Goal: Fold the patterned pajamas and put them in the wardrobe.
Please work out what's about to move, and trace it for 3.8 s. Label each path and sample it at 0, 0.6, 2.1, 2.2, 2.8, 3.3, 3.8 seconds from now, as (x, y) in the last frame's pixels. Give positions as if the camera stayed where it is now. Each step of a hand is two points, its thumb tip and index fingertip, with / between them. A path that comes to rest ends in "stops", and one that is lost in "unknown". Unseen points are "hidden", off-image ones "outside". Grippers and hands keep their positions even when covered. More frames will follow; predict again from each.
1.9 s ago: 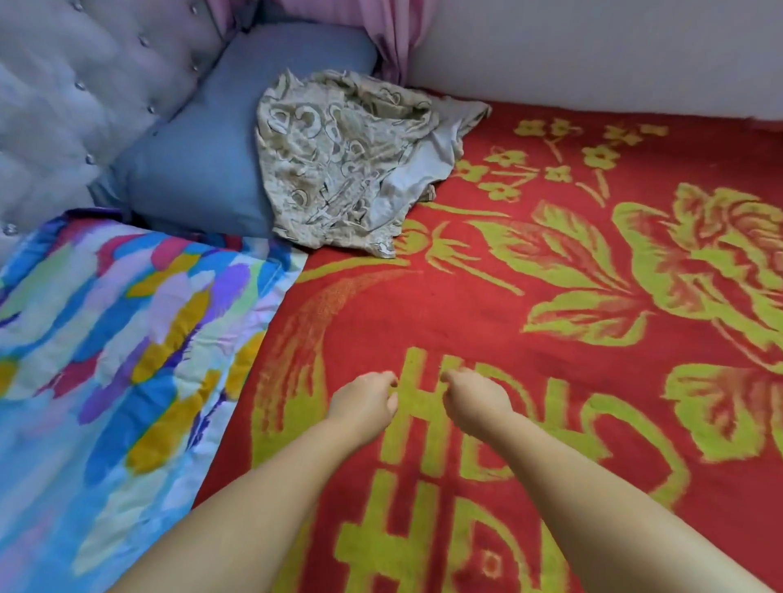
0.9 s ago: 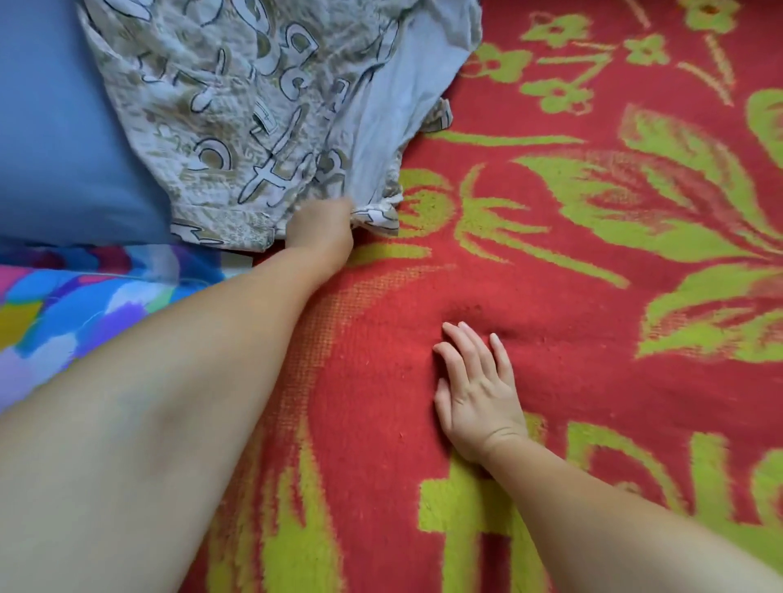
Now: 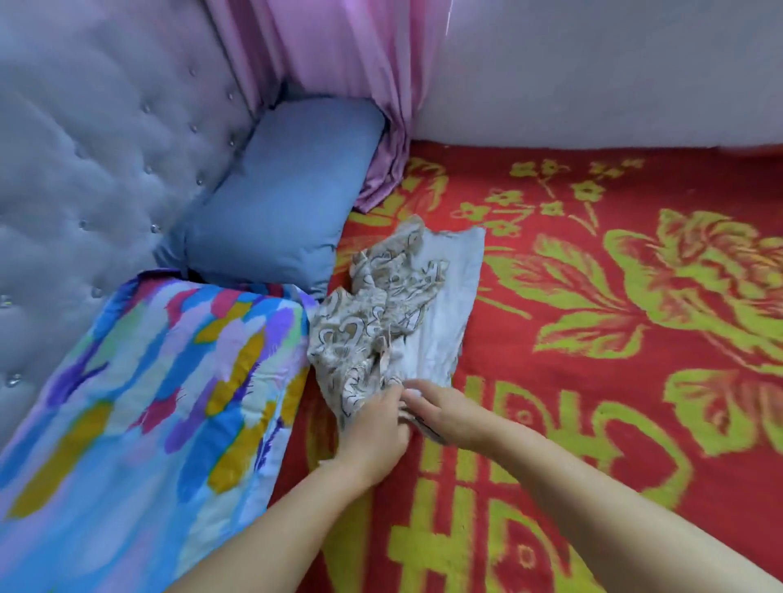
left hand: (398, 418)/(407, 399) outside unknown
right hand: (400, 396)/(398, 388) outside unknown

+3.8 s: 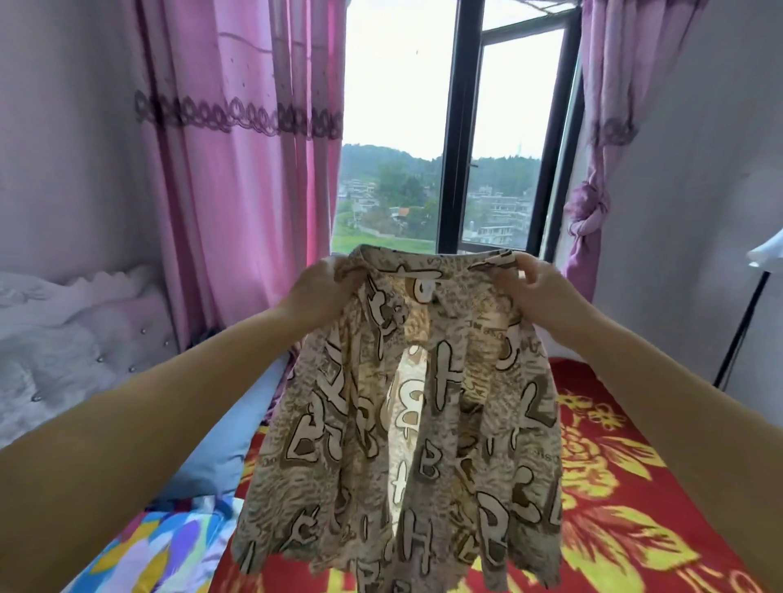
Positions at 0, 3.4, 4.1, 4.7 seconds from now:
beige letter-patterned pajama shirt: (410, 422) (418, 451) (439, 462) outside
left hand: (368, 267)/(363, 269) (340, 334)/(350, 321) (385, 513)/(388, 499) outside
right hand: (485, 266)/(479, 268) (532, 416)/(541, 424) (535, 458)/(527, 449) outside

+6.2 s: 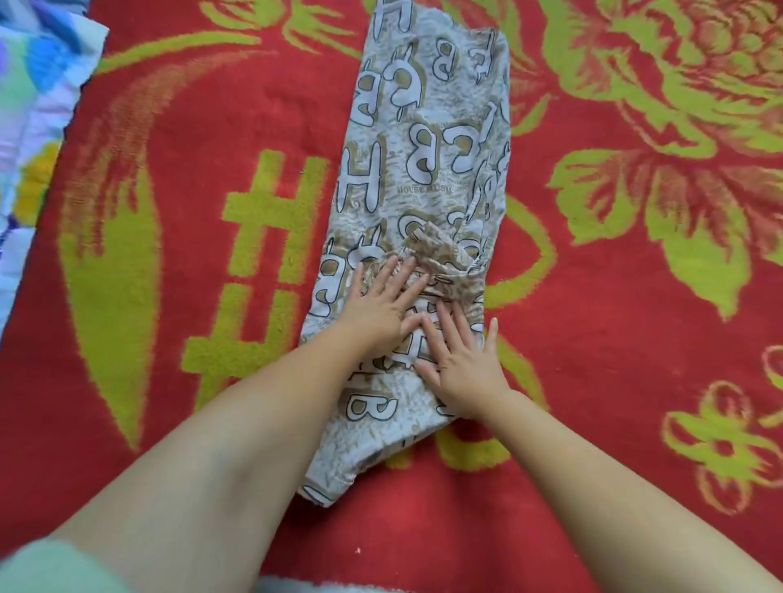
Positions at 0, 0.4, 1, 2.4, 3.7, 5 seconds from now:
beige letter-patterned pajama shirt: (404, 245) (407, 246) (413, 204) (411, 236) (406, 339) (401, 325)
left hand: (424, 313)/(426, 273) (244, 423)/(323, 385) (329, 304)/(324, 320) (360, 256)/(355, 223) (308, 348)/(321, 358) (305, 385)/(363, 339)
right hand: (414, 356)/(424, 310) (431, 487)/(380, 424) (443, 314)/(438, 304) (458, 278)/(461, 251) (481, 377)/(461, 370) (463, 391)/(408, 348)

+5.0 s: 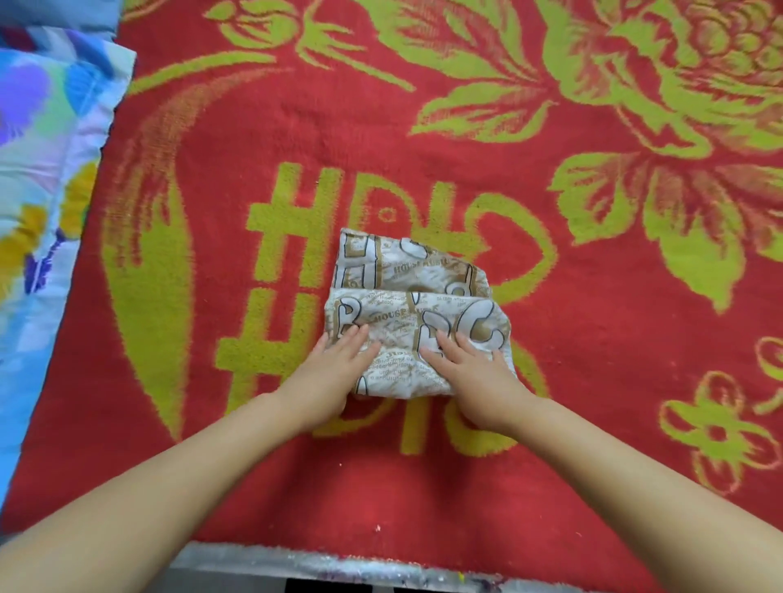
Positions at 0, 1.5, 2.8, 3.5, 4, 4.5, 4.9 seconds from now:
beige letter-patterned pajama shirt: (414, 320) (414, 292) (596, 121) outside hidden outside outside
left hand: (327, 377)/(378, 334) (369, 347)/(402, 294) (575, 181)/outside unknown
right hand: (472, 380)/(420, 341) (430, 358)/(421, 302) outside unknown

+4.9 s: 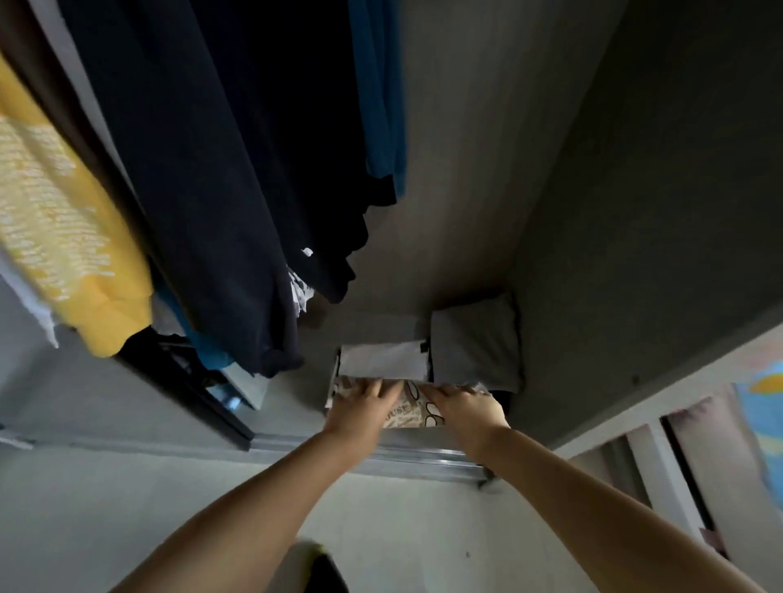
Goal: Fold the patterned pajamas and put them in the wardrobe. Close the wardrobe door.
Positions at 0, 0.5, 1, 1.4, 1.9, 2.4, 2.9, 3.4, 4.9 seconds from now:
beige letter-patterned pajama shirt: (411, 405) (390, 355) (387, 362) stops
gray sliding wardrobe door with white band: (80, 385) (80, 385) (80, 385) (80, 385) (80, 385) (80, 385) (80, 385) outside outside
left hand: (363, 415)/(398, 369) (356, 359)/(384, 336) (355, 382)/(380, 359) (374, 385)/(383, 353) (423, 311)/(425, 282) (403, 258)/(410, 233) (151, 244)/(184, 188) outside outside
right hand: (448, 408)/(419, 378) (416, 363)/(400, 340) (408, 383)/(392, 356) (396, 386)/(392, 356) (442, 317)/(445, 304) (443, 274)/(445, 270) (230, 231)/(258, 231) outside (95, 168)/(18, 55)

